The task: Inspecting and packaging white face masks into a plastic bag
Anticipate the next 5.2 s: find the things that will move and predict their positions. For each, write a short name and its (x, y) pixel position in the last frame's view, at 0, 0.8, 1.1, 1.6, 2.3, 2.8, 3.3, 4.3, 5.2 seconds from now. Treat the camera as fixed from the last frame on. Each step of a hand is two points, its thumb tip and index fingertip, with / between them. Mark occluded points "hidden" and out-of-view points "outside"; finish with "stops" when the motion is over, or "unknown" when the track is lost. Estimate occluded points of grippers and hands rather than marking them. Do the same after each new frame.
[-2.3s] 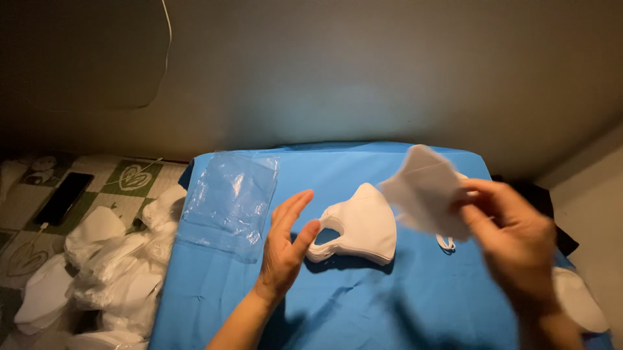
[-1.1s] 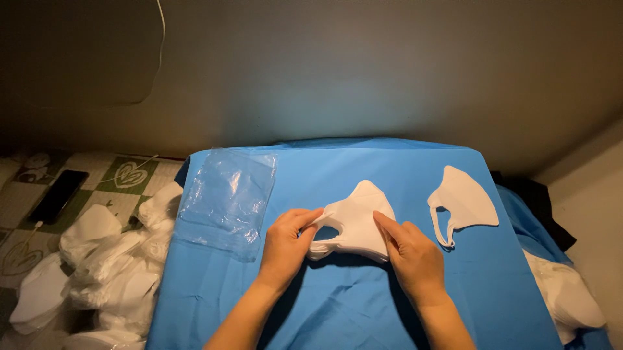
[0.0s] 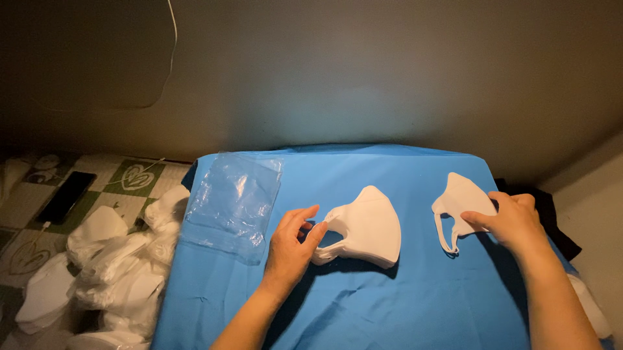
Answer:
white face mask: (464, 203) (450, 198) (378, 218) (365, 222) (363, 222) (370, 223) (370, 223) hidden hidden
white face mask: hidden hidden (467, 206) (467, 206) (467, 206) (467, 206) (465, 205) (373, 219) (366, 220)
left hand: (323, 226)/(319, 209) (327, 228)/(325, 203) (340, 240)/(334, 206) (324, 222)/(327, 210) (319, 231)/(330, 215) (324, 227)/(321, 206) (324, 226)/(321, 207) (327, 228)/(324, 200) (320, 222)/(326, 208)
right hand: (465, 215)/(489, 193) (488, 208)/(482, 188) (410, 228)/(411, 201) (394, 235)/(391, 211) (390, 240)/(381, 221) (469, 214)/(475, 194) (481, 212)/(495, 188) (411, 223)/(415, 194) (398, 227)/(395, 209)

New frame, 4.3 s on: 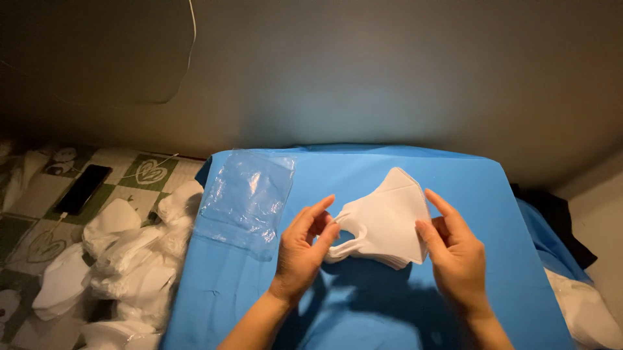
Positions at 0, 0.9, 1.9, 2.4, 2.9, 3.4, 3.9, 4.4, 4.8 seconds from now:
stack of white face masks: (378, 257) (378, 257) (378, 257) (378, 257) (378, 257) (378, 257) (407, 225) (404, 226) (416, 218)
left hand: (336, 226)/(334, 199) (330, 220)/(336, 207) (400, 275)/(391, 244) unknown
right hand: (422, 224)/(427, 195) (408, 228)/(405, 210) outside unknown

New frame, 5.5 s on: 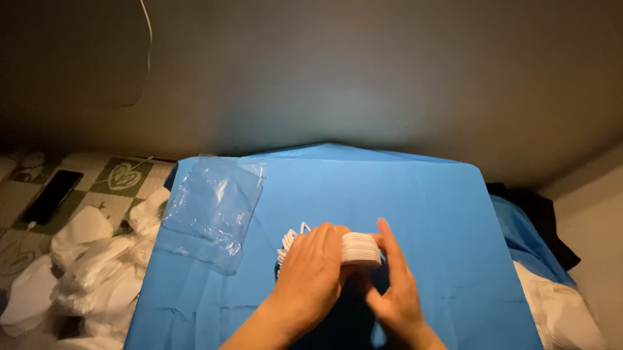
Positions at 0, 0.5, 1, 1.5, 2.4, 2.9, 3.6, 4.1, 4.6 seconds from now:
stack of white face masks: (344, 249) (304, 301) (285, 310) (279, 317) (238, 335) (253, 329) (250, 323) (228, 320) (256, 297)
clear plastic bag: (213, 212) (213, 212) (213, 212) (217, 192) (276, 228) (272, 235) (277, 236) (269, 233) (271, 230)
left hand: (349, 260)/(348, 244) (284, 330)/(292, 296) (196, 221)/(218, 195) (219, 214)/(229, 193) (294, 244)/(296, 238) (294, 258)/(293, 257) (292, 267)/(282, 240) (279, 278)/(286, 258) (274, 267)/(273, 250)
right hand: (357, 275)/(377, 228) (352, 298)/(344, 276) (351, 297)/(345, 275) (349, 295)/(343, 274) (335, 296)/(330, 253) (334, 288)/(326, 265) (337, 324)/(327, 265) (343, 273)/(296, 259) (342, 266)/(293, 257)

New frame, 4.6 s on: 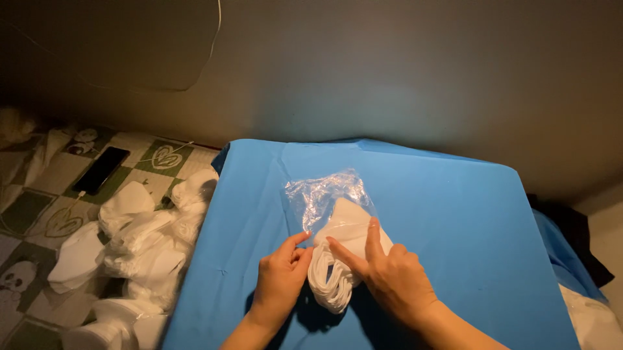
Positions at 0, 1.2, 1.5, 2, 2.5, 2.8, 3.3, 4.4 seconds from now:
stack of white face masks: (349, 248) (349, 245) (349, 245) (347, 239) (339, 234) (339, 225) (337, 218) (316, 212)
clear plastic bag: (329, 207) (334, 204) (332, 201) (339, 199) (332, 206) (324, 210) (326, 218) (312, 226)
left hand: (311, 250)/(309, 235) (318, 248)/(320, 226) (305, 245)/(319, 215) (310, 243)/(305, 215) (313, 249)/(317, 236) (318, 257)/(328, 247) (325, 271)/(334, 260) (323, 264)/(313, 208)
right hand: (377, 256)/(331, 242) (362, 251)/(325, 231) (363, 252)/(328, 233) (359, 248)/(328, 228) (355, 247)/(322, 223) (350, 243)/(321, 212) (345, 238)/(318, 203) (322, 245)/(330, 209)

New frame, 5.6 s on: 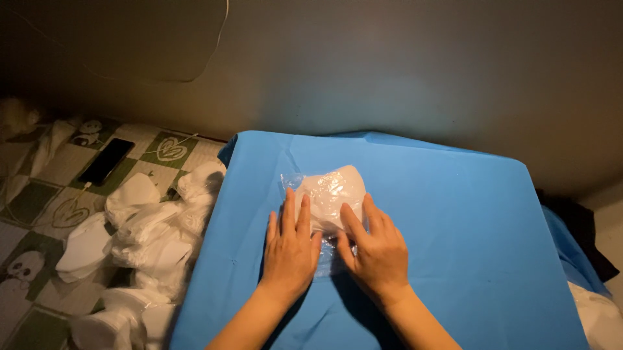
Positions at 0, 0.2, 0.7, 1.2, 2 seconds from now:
stack of white face masks: (330, 199) (333, 200) (339, 206) (345, 213) (345, 213)
clear plastic bag: (325, 214) (327, 216) (333, 223) (338, 227) (339, 222)
left hand: (320, 232)/(306, 197) (313, 228)/(309, 202) (314, 235)/(323, 209) (320, 234)/(326, 223) (324, 269)/(317, 255)
right hand: (343, 231)/(345, 208) (348, 223)/(340, 200) (364, 240)/(351, 227) (372, 248)/(357, 232) (385, 250)/(378, 250)

